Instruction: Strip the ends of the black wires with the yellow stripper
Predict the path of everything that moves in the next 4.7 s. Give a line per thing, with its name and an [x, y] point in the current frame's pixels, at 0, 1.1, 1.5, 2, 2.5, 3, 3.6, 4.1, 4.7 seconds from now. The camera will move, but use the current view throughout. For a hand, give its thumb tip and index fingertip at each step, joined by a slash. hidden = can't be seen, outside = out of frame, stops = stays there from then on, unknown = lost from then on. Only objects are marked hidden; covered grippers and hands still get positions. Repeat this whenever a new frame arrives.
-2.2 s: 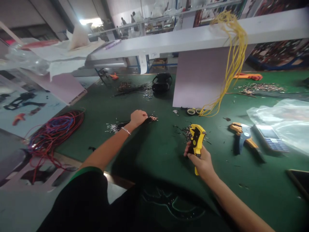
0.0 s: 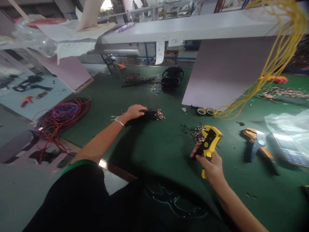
thin black wire: hidden [138, 106] [137, 104] hidden hidden hidden [144, 104] [153, 115] [153, 121]
left hand: [143, 113]/[147, 110] [136, 110]/[138, 111] [140, 104]/[140, 102] [153, 116]/[154, 117] [160, 117]/[161, 119] [159, 110]/[161, 110] [153, 96]/[154, 96] [160, 110]/[162, 110] [157, 119]/[159, 120]

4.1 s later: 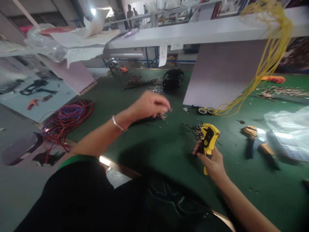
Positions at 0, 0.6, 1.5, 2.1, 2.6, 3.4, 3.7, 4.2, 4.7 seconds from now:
yellow wire stripper: [209, 141] [209, 141] [225, 135] [228, 136] [218, 136] [205, 140] [209, 138] [209, 138] [205, 140]
thin black wire: [157, 113] [156, 120] [193, 140] [192, 139] [189, 134] [189, 130] [188, 127] [190, 132] [194, 137]
left hand: [164, 108]/[166, 108] [160, 119]/[162, 119] [197, 142]/[199, 144] [194, 141]/[197, 142] [196, 134]/[195, 135] [196, 132]/[196, 132] [193, 129]/[194, 129] [195, 133]/[194, 134] [198, 140]/[198, 142]
right hand: [198, 152]/[199, 145] [198, 151]/[199, 143] [209, 146]/[210, 138] [209, 146]/[212, 137] [205, 147]/[207, 139] [196, 152]/[196, 144] [200, 152]/[198, 142] stops

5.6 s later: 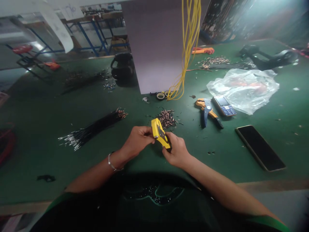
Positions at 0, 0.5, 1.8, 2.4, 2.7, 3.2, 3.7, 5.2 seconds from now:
yellow wire stripper: [161, 135] [161, 134] [162, 125] [161, 125] [170, 126] [168, 131] [167, 133] [166, 136]
thin black wire: [150, 136] [151, 135] [151, 127] [145, 123] [145, 122] [144, 124] stops
left hand: [154, 140]/[157, 140] [155, 138]/[156, 140] [155, 128]/[155, 128] [150, 124]/[151, 125] [148, 122]/[149, 123] [146, 125]/[147, 125] [147, 126]/[147, 127] [146, 127]/[146, 128]
right hand: [165, 147]/[162, 137] [165, 145]/[163, 140] [166, 138]/[166, 136] [166, 139]/[166, 136] [169, 143]/[166, 135] [171, 153]/[160, 142] [170, 156]/[161, 145] [165, 156]/[164, 152]

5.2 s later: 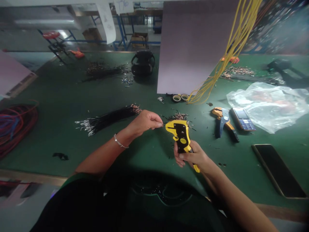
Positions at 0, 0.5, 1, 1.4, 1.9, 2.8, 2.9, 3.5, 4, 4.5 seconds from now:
yellow wire stripper: [182, 137] [177, 139] [177, 135] [178, 133] [180, 130] [181, 136] [182, 135] [176, 135] [183, 131] [183, 134]
thin black wire: [161, 124] [160, 123] [159, 122] [161, 124] [161, 124] [159, 122] [160, 121] [159, 121] stops
left hand: [162, 125]/[162, 127] [162, 124]/[162, 125] [162, 124]/[161, 125] [162, 123]/[161, 125] [162, 123]/[161, 125] [161, 122]/[159, 124] stops
right hand: [178, 157]/[178, 153] [173, 156]/[175, 151] [175, 153]/[175, 147] [177, 153]/[177, 146] [179, 155]/[178, 147] [178, 155]/[178, 150] [177, 154]/[177, 149] [173, 152]/[175, 147] [180, 151]/[179, 143] [179, 156]/[175, 145]

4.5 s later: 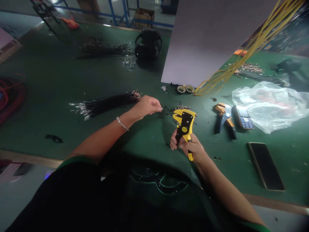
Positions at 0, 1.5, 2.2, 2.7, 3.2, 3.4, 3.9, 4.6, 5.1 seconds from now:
yellow wire stripper: [185, 126] [179, 130] [181, 126] [186, 125] [185, 125] [185, 125] [183, 127] stops
right hand: [179, 147]/[176, 137] [172, 146]/[174, 142] [175, 145]/[176, 138] [178, 143]/[179, 136] [178, 144]/[176, 135] [178, 145]/[176, 135] [177, 147]/[174, 136] stops

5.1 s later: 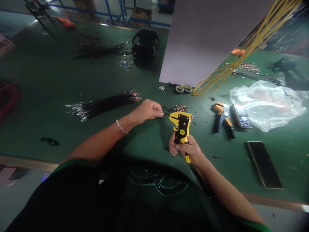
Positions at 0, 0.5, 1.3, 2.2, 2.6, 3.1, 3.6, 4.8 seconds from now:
yellow wire stripper: [182, 128] [181, 130] [182, 127] [186, 124] stops
thin black wire: [162, 114] [162, 115] [162, 114] [166, 115] [169, 126] [171, 127] [175, 129] [170, 130]
left hand: [163, 115]/[161, 117] [163, 115]/[160, 118] [163, 115]/[161, 117] [165, 114]/[162, 122] [168, 124]/[164, 133] [169, 125]/[168, 133] [175, 131]/[173, 137] [171, 130]/[168, 133]
right hand: [175, 147]/[175, 141] [173, 147]/[175, 142] [175, 146]/[175, 139] [177, 143]/[175, 130] [176, 142]/[175, 130] [176, 141]/[176, 130] [177, 141]/[178, 135] [180, 138]/[182, 135]

